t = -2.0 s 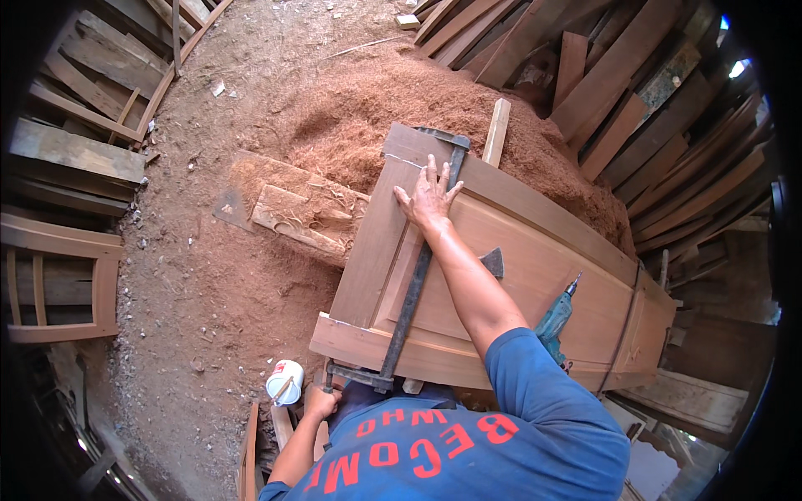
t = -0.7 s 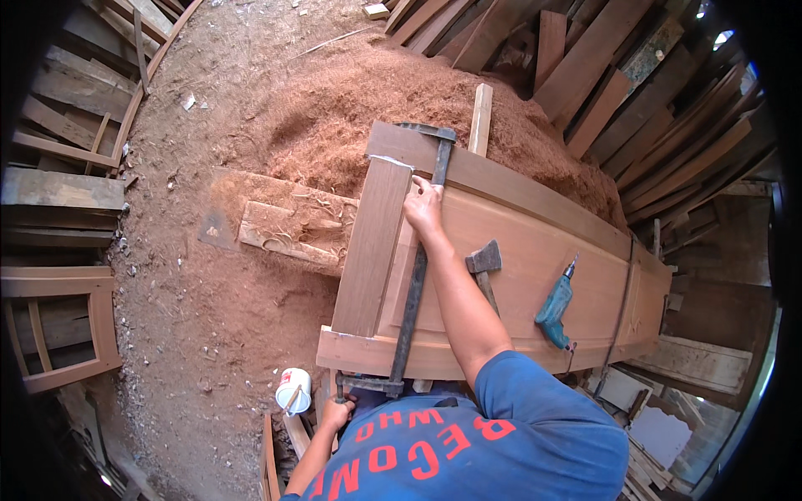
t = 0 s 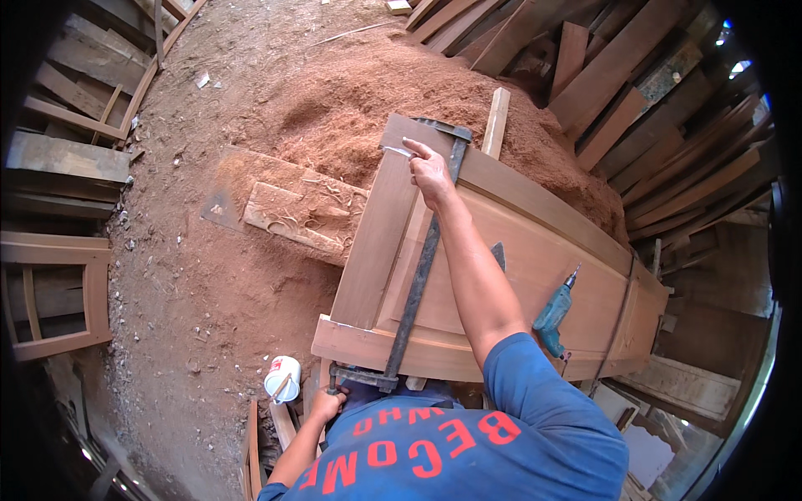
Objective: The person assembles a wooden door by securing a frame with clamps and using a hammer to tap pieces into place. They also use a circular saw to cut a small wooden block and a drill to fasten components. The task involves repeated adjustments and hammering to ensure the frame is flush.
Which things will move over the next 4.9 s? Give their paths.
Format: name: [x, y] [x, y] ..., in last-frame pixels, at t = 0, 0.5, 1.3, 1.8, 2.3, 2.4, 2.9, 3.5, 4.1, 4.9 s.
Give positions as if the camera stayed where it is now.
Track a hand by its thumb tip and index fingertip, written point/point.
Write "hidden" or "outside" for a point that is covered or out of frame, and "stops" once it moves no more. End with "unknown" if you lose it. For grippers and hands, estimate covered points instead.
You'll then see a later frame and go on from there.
left hand: [345, 397]/[346, 392] [350, 396]/[351, 392] [351, 393]/[351, 389] [352, 393]/[351, 387] [348, 395]/[348, 390] [347, 395]/[346, 389] [280, 361]/[280, 353] [329, 372]/[323, 371] [375, 397]/[371, 401] [438, 405]/[429, 408]
right hand: [410, 167]/[404, 146] [360, 252]/[333, 253] [391, 339]/[377, 330] [367, 298]/[344, 288] [429, 188]/[418, 166] [418, 186]/[407, 162] [541, 283]/[543, 261] [607, 377]/[612, 368] [614, 362]/[614, 355] [591, 348]/[590, 341]

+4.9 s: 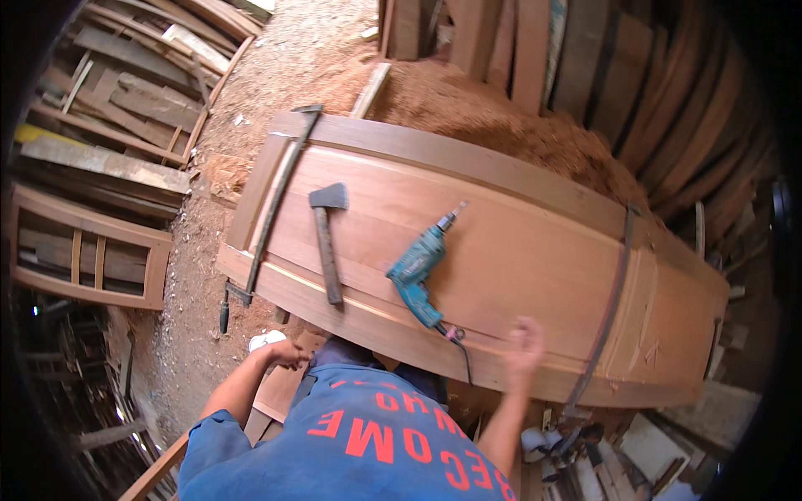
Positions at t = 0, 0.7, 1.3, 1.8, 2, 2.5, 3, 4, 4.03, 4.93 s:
hatchet with wooden handle: [326, 238] [335, 229] [292, 142] [289, 139] [278, 120] [279, 121] [284, 123] [293, 146] [293, 148] [343, 224]
left hand: [309, 353]/[307, 357] [286, 129]/[300, 143] [286, 136]/[303, 142] [281, 133]/[294, 137] [280, 134]/[293, 137] [280, 133]/[295, 136] [280, 132]/[289, 137] [279, 134]/[297, 139] [279, 135]/[296, 140] [251, 319]/[254, 318]
right hand: [519, 337]/[522, 326] [334, 262]/[349, 250] [299, 156]/[305, 147] [298, 148]/[308, 140] [283, 135]/[292, 125] [282, 136]/[291, 129] [286, 139]/[295, 132] [295, 158]/[308, 155] [294, 159]/[308, 157] [349, 264]/[357, 254]

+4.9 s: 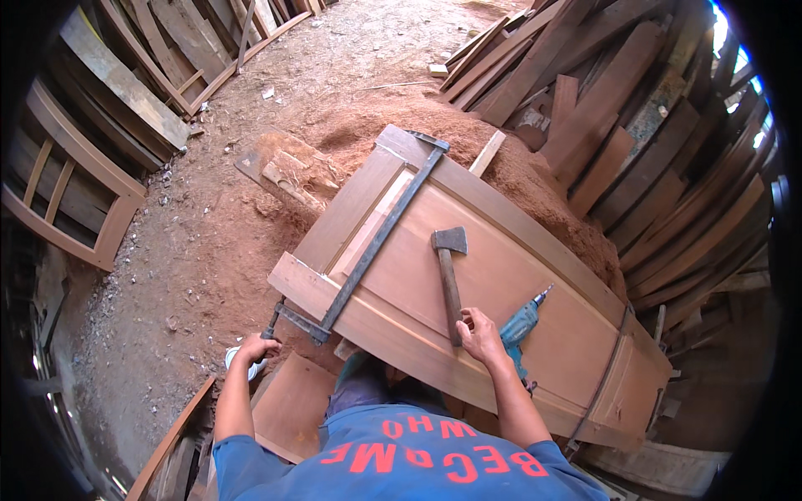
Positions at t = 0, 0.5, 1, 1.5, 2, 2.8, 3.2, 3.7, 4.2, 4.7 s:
left hand: [277, 347]/[277, 345] [279, 341]/[278, 340] [270, 249]/[274, 244] [387, 159]/[382, 155] [388, 165]/[388, 165] [387, 165]/[386, 161] [381, 157]/[376, 134] [265, 279]/[292, 261] [290, 287]/[309, 263] [287, 280]/[319, 273]
right hand: [460, 322]/[464, 313] [416, 372]/[419, 368] [369, 363]/[373, 359] [367, 396]/[371, 395] [320, 378]/[325, 378] [310, 383]/[316, 384] [298, 394]/[303, 395] [333, 437]/[335, 435] [349, 443]/[347, 442] [335, 444]/[333, 443]

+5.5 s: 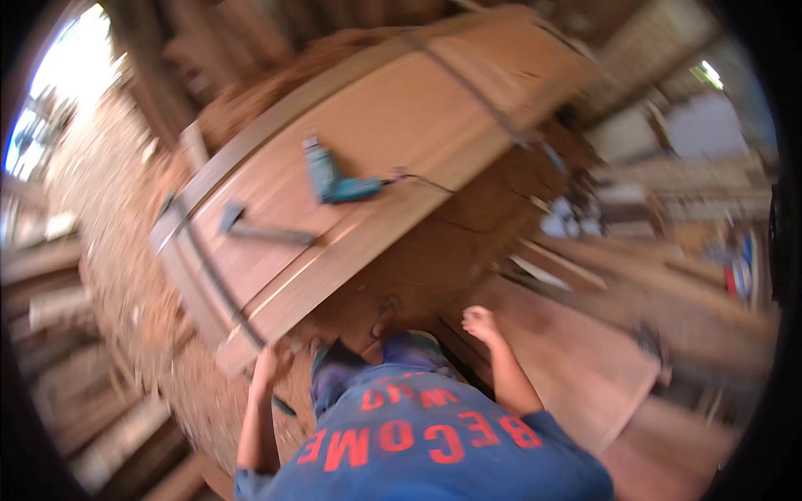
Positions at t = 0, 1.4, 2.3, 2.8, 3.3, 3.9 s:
left hand: [291, 353]/[291, 350] [282, 400]/[283, 405] [354, 335]/[341, 338] [348, 412]/[339, 414] [284, 421]/[275, 419] [238, 414]/[233, 409]
right hand: [465, 311]/[463, 312] [453, 277]/[454, 272] [473, 241]/[465, 240] [373, 325]/[367, 318] [306, 395]/[308, 392] [297, 400]/[301, 395]

